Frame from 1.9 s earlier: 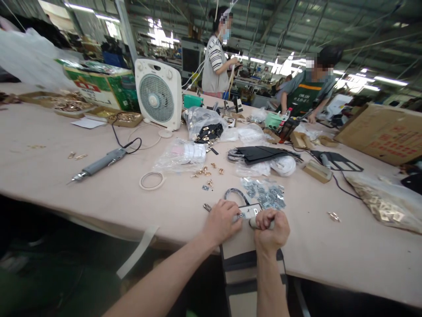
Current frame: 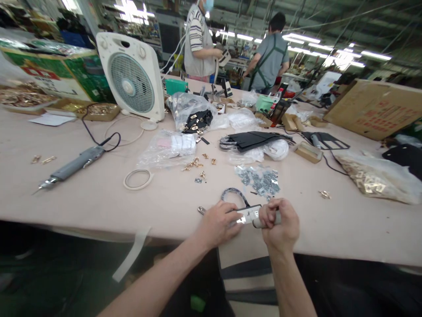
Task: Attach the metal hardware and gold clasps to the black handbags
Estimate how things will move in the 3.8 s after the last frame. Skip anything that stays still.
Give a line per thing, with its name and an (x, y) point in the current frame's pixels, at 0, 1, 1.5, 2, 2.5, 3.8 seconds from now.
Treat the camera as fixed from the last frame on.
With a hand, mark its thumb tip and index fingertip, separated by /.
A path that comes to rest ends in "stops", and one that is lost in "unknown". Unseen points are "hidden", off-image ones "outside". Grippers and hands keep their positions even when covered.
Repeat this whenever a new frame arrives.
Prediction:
gray wrapped cylindrical pressing tool: (266, 220) (255, 219) (262, 210) (254, 206) (258, 215) (264, 226)
left hand: (242, 224)/(244, 220) (240, 227)/(243, 223) (241, 228)/(240, 218) (242, 227)/(240, 224) (243, 230)/(240, 223) (246, 238)/(239, 218)
right hand: (284, 202)/(272, 209) (254, 204)/(252, 217) (261, 192)/(258, 205) (248, 188)/(248, 200) (256, 199)/(256, 213) (267, 211)/(266, 227)

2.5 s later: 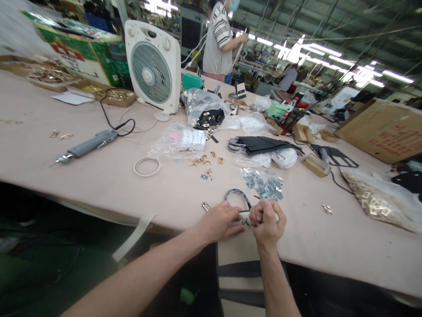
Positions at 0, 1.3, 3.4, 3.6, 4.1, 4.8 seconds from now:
gray wrapped cylindrical pressing tool: (264, 217) (269, 228) hidden (258, 214) (252, 215) (244, 233)
left hand: (245, 230)/(242, 222) (247, 238)/(242, 218) (245, 233)/(241, 220) (244, 233)/(241, 220) (243, 233)/(240, 220) (229, 242)/(226, 217)
right hand: (264, 201)/(261, 215) (274, 214)/(271, 229) unknown

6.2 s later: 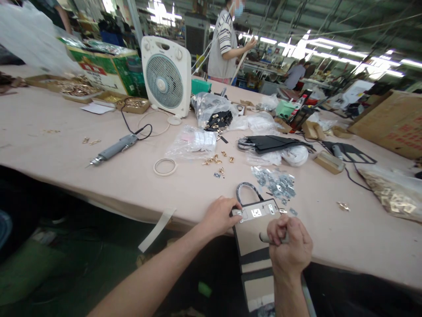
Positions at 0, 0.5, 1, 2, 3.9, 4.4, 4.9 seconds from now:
beige and black striped handbag panel: (264, 254) (266, 254) (266, 251) (267, 250) (278, 253) (259, 247) (259, 247)
gray wrapped cylindrical pressing tool: (273, 238) (256, 226) (253, 222) (249, 209) (332, 218) stops
wide off-white tape strip: (158, 230) (158, 230) (158, 230) (158, 230) (158, 230) (158, 230) (164, 217)
left hand: (240, 218)/(241, 211) (240, 216)/(240, 205) (239, 216)/(241, 208) (244, 227)/(237, 212) (247, 223)/(246, 202) (147, 210)/(148, 211) (166, 214)/(166, 213)
right hand: (290, 219)/(280, 227) (272, 218)/(261, 225) (254, 209)/(246, 216) (250, 192)/(245, 204) (348, 274)/(340, 271) unknown

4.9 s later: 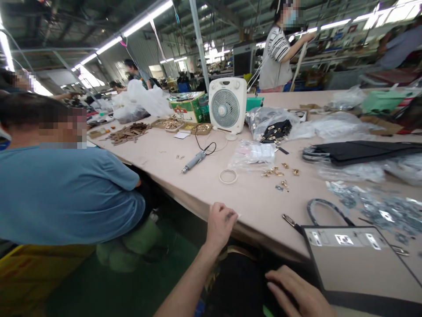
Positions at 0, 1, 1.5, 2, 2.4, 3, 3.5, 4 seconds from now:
wide off-white tape strip: (232, 217) (207, 219) (158, 207) (160, 209) (180, 205) (223, 208) (257, 237) (311, 271)
narrow tan tape backing strip: hidden (223, 244) (218, 263) (213, 281) (202, 284) hidden hidden hidden
left hand: (236, 215)/(236, 214) (187, 188)/(193, 191) (128, 186)/(127, 189) (138, 189)/(135, 193) (161, 184)/(161, 185) (204, 178)/(205, 179) (211, 192)/(232, 185) (341, 265)/(338, 259)

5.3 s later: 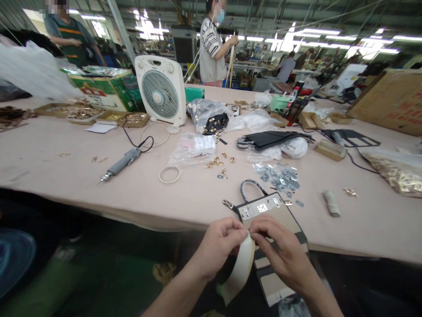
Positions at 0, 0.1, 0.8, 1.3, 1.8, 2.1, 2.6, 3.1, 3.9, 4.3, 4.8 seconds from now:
wide off-white tape strip: (242, 269) (243, 269) (247, 264) (247, 260) (247, 252) (233, 238) (210, 229) (187, 219) (222, 231) (245, 250) (270, 246)
narrow tan tape backing strip: hidden hidden (256, 241) (255, 244) (256, 231) (251, 234) (203, 246) (167, 253) hidden hidden hidden
left hand: (252, 231)/(245, 238) (252, 230)/(244, 237) (252, 227)/(245, 235) (251, 230)/(247, 238) (247, 221)/(242, 230) (222, 207)/(221, 215) unknown
right hand: (256, 236)/(252, 238) (257, 236)/(251, 236) (269, 236)/(265, 238) (260, 236)/(256, 224) (265, 234)/(264, 225) (269, 242)/(267, 233) (209, 241)/(202, 240) (163, 278)/(157, 265) (264, 251)/(248, 242) (269, 254)/(259, 242) (288, 255)/(285, 234)

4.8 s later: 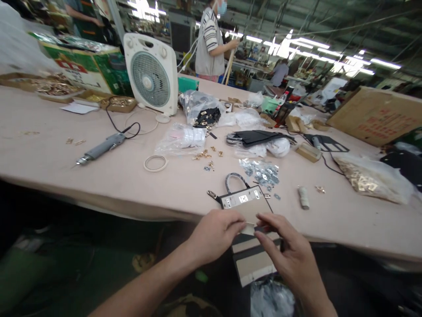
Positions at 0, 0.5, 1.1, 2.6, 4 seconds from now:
wide off-white tape strip: (245, 229) (236, 230) (219, 231) (238, 212) (235, 214)
left hand: (245, 225)/(250, 233) (239, 227)/(240, 236) (239, 215)/(240, 226) (245, 209)/(248, 214) (238, 215)/(246, 198)
right hand: (260, 236)/(259, 219) (245, 228)/(242, 229) (258, 237)/(254, 237) (253, 193)/(255, 192) (243, 215)/(235, 212)

